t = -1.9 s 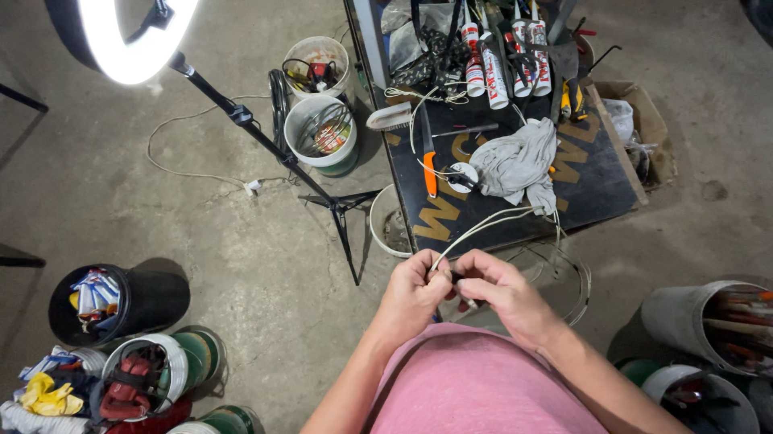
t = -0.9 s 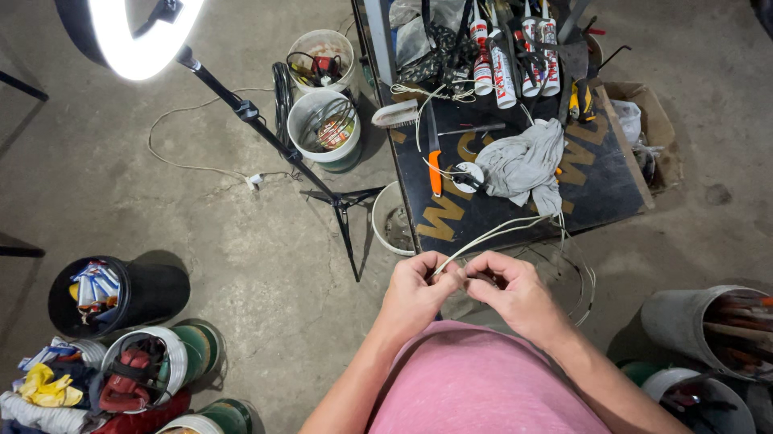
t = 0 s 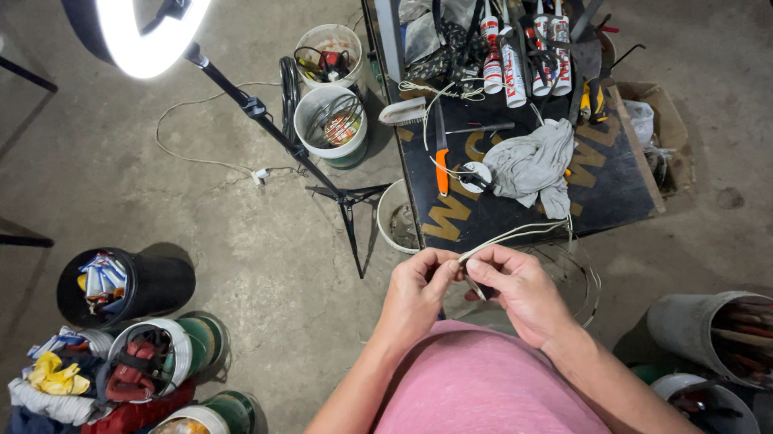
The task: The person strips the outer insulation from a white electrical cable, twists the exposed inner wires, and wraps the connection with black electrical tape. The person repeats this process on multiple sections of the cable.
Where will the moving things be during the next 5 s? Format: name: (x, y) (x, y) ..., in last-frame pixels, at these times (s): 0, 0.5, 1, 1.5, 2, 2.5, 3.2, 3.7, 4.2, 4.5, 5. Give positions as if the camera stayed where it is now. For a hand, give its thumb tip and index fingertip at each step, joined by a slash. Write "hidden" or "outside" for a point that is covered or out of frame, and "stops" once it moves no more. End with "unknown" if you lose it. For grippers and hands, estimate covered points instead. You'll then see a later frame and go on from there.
white electrical cable: (505, 235) (507, 235) (508, 233) (513, 248) (474, 266) (461, 267) (489, 230) (495, 231) (493, 232) (495, 226) (475, 250)
black electrical tape roll: (479, 287) (482, 288) (481, 292) (479, 294) (444, 278) (439, 255) (459, 273) (472, 285) (476, 292) (465, 286) (446, 273)
left hand: (456, 264)/(463, 261) (460, 268)/(468, 263) (463, 269)/(466, 274) (463, 270)/(464, 277) (465, 276)/(457, 272) (451, 273)/(421, 259) (443, 266)/(449, 267) (451, 263)/(458, 269) (455, 263)/(461, 273) (457, 259)/(460, 266) (460, 267)/(453, 253)
right hand: (475, 264)/(464, 267) (474, 264)/(466, 265) (473, 270)/(464, 269) (473, 275)/(457, 264) (452, 233)/(459, 240) (442, 244)/(437, 224) (471, 255)/(465, 269) (467, 267)/(460, 276) (460, 273)/(457, 282) (459, 268)/(453, 274) (482, 249)/(493, 263)

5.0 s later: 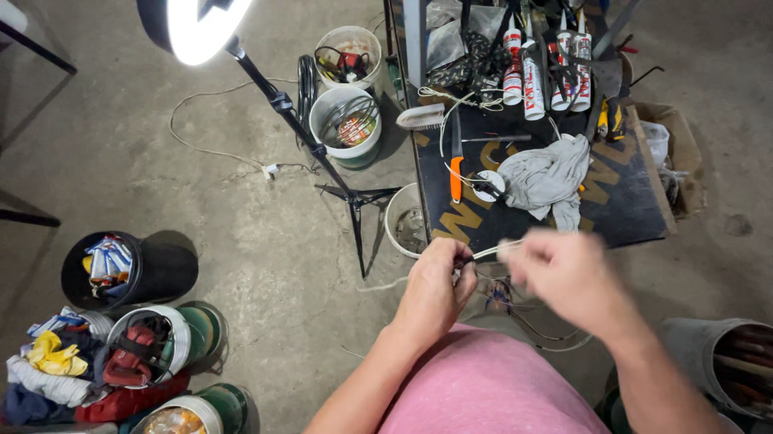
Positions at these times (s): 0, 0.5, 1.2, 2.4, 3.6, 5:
white electrical cable: (489, 251) (496, 267) (469, 247) (495, 266) (499, 231) (472, 212)
black electrical tape roll: (459, 272) (466, 251) (479, 265) (468, 249) (477, 290) (494, 165)
left hand: (474, 267)/(467, 253) (476, 285)/(482, 270) (460, 259)/(466, 260) (476, 279)/(471, 262) (456, 260)/(455, 268) (458, 233)/(459, 201)
right hand: (496, 250)/(505, 265) (461, 238)/(456, 233) (484, 242)/(476, 252) (452, 231)/(447, 231) (458, 266)/(453, 274) (465, 173)/(485, 153)

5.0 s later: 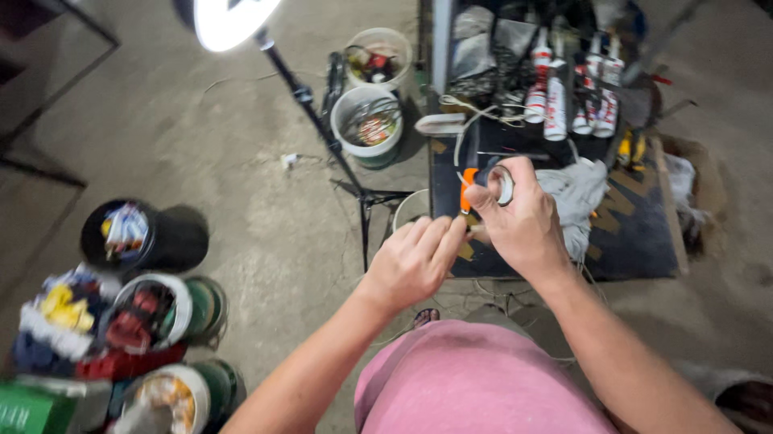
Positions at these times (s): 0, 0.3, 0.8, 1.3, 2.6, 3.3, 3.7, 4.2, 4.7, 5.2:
white electrical cable: (471, 229) (471, 209) (514, 227) (555, 233) (561, 255) (521, 276) (572, 318) (602, 284) (552, 272) (516, 272)
black electrical tape roll: (499, 186) (505, 184) (573, 161) (636, 157) (613, 230) (519, 245) stops
grey cloth rag: (572, 195) (572, 195) (572, 195) (572, 195) (572, 195) (572, 195) (572, 195) (585, 191) (606, 147) (378, 373)
left hand: (455, 247)/(458, 217) (458, 220)/(453, 199) (485, 257)/(477, 268) (466, 288)/(465, 293) (520, 261)/(518, 270) (477, 285)/(481, 292) (510, 307)/(506, 308) (581, 200)/(565, 186) (570, 93)/(565, 92) (431, 346)/(423, 339)
right hand: (468, 190)/(493, 173) (485, 191)/(502, 173) (568, 164)/(562, 169) (640, 151)/(630, 159) (594, 241)/(608, 217) (573, 267)/(561, 281) (645, 316)/(645, 314) (642, 295)/(635, 293) (611, 282)/(603, 281) (566, 273)/(562, 276)

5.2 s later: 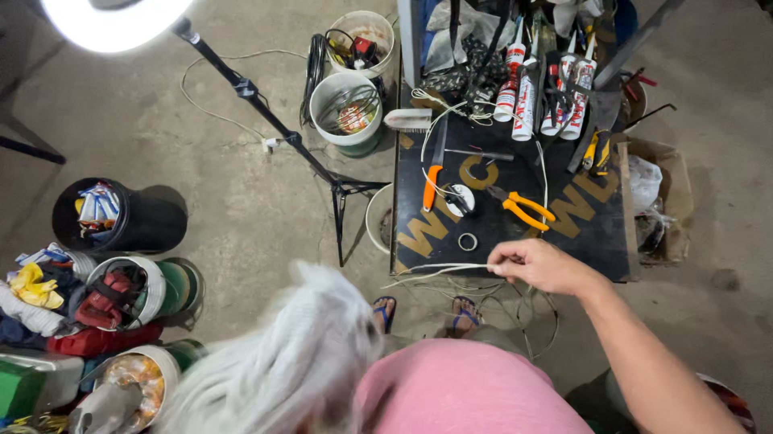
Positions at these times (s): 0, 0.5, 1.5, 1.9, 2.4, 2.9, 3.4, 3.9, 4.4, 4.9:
white electrical cable: (449, 266) (414, 252) (431, 268) (448, 264) (479, 263) (443, 296) (447, 305) (477, 274) (463, 235) (401, 266)
grey cloth rag: (296, 356) (353, 317) (386, 303) (378, 296) (366, 302) (389, 307) (396, 273) (532, 150) (499, 174) (499, 174)
left hand: (352, 334)/(351, 326) (352, 323)/(349, 295) (410, 294)/(404, 302) (391, 292)/(388, 300) (388, 295)/(385, 305) (405, 302)/(399, 312) (399, 240)/(402, 243) (528, 113)/(497, 106) (403, 252)/(413, 257) (334, 287)/(344, 289)
right hand: (496, 271)/(494, 273) (455, 265)/(441, 261) (449, 265)/(453, 265) (510, 248)/(511, 246) (579, 238)/(578, 237) (531, 261)/(515, 258) (476, 303)/(483, 313) (514, 274)/(520, 287) (475, 187)/(470, 199) (477, 253)/(475, 245)

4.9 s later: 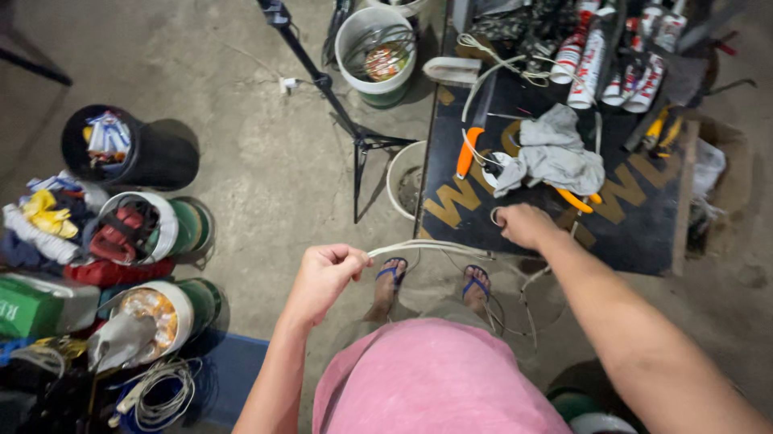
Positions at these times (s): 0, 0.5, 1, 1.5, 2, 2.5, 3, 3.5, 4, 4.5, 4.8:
white electrical cable: (435, 245) (437, 240) (489, 192) (500, 221) (491, 237) (489, 237) (493, 248) (492, 245) (467, 264) (466, 265) (416, 261)
black electrical tape roll: (499, 216) (491, 196) (615, 176) (464, 252) (454, 264) (452, 265) (448, 270) (446, 263) (420, 275) (440, 238) (431, 225)
left hand: (360, 261)/(370, 264) (379, 260)/(386, 267) (432, 199)/(441, 205) (443, 244)/(454, 238) (436, 257)/(446, 250) (432, 255)/(444, 251) (439, 250)/(441, 255) (439, 248)/(437, 253) (442, 266)/(438, 263) (445, 267)/(440, 259) (437, 252)/(409, 231)
right hand: (504, 231)/(503, 222) (490, 216)/(495, 210) (616, 199)/(621, 175) (475, 267)/(466, 260) (462, 280)/(451, 269) (460, 280)/(449, 270) (451, 284)/(442, 276) (443, 278)/(431, 273) (475, 231)/(476, 227) (438, 222)/(431, 216) (439, 224)/(431, 208)

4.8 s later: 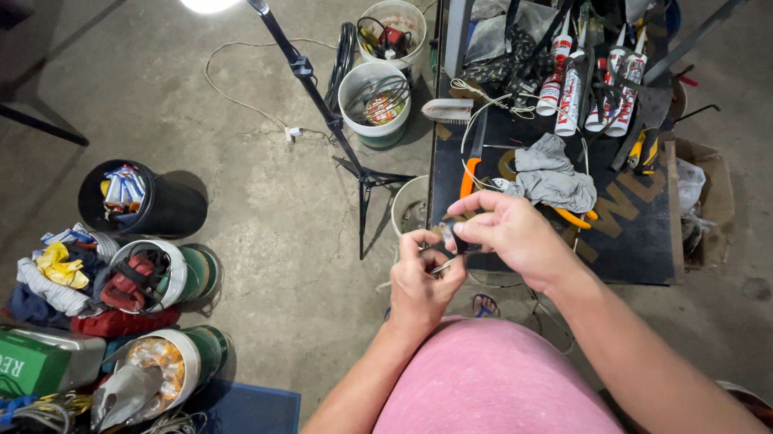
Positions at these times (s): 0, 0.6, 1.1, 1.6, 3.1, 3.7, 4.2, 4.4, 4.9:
white electrical cable: (442, 266) (441, 273) (574, 244) (513, 237) (484, 268) (524, 320) (520, 252) (520, 245) (521, 238)
black electrical tape roll: (451, 235) (460, 241) (460, 244) (474, 285) (471, 259) (471, 260) (483, 295) stops
left hand: (461, 257)/(433, 240) (462, 263)/(459, 267) (453, 258)/(456, 262) (463, 255)/(467, 267) (472, 279)/(464, 266) (463, 268)/(464, 270) (475, 264)/(473, 276) (474, 260)/(473, 271) (473, 259)/(475, 267)
right hand: (460, 229)/(450, 217) (464, 228)/(455, 208) (474, 245)/(463, 227) (473, 267)/(465, 266) (453, 240)/(451, 236) (484, 247)/(471, 250) (485, 276)/(473, 274) (483, 268)/(471, 272) (477, 271)/(472, 270)

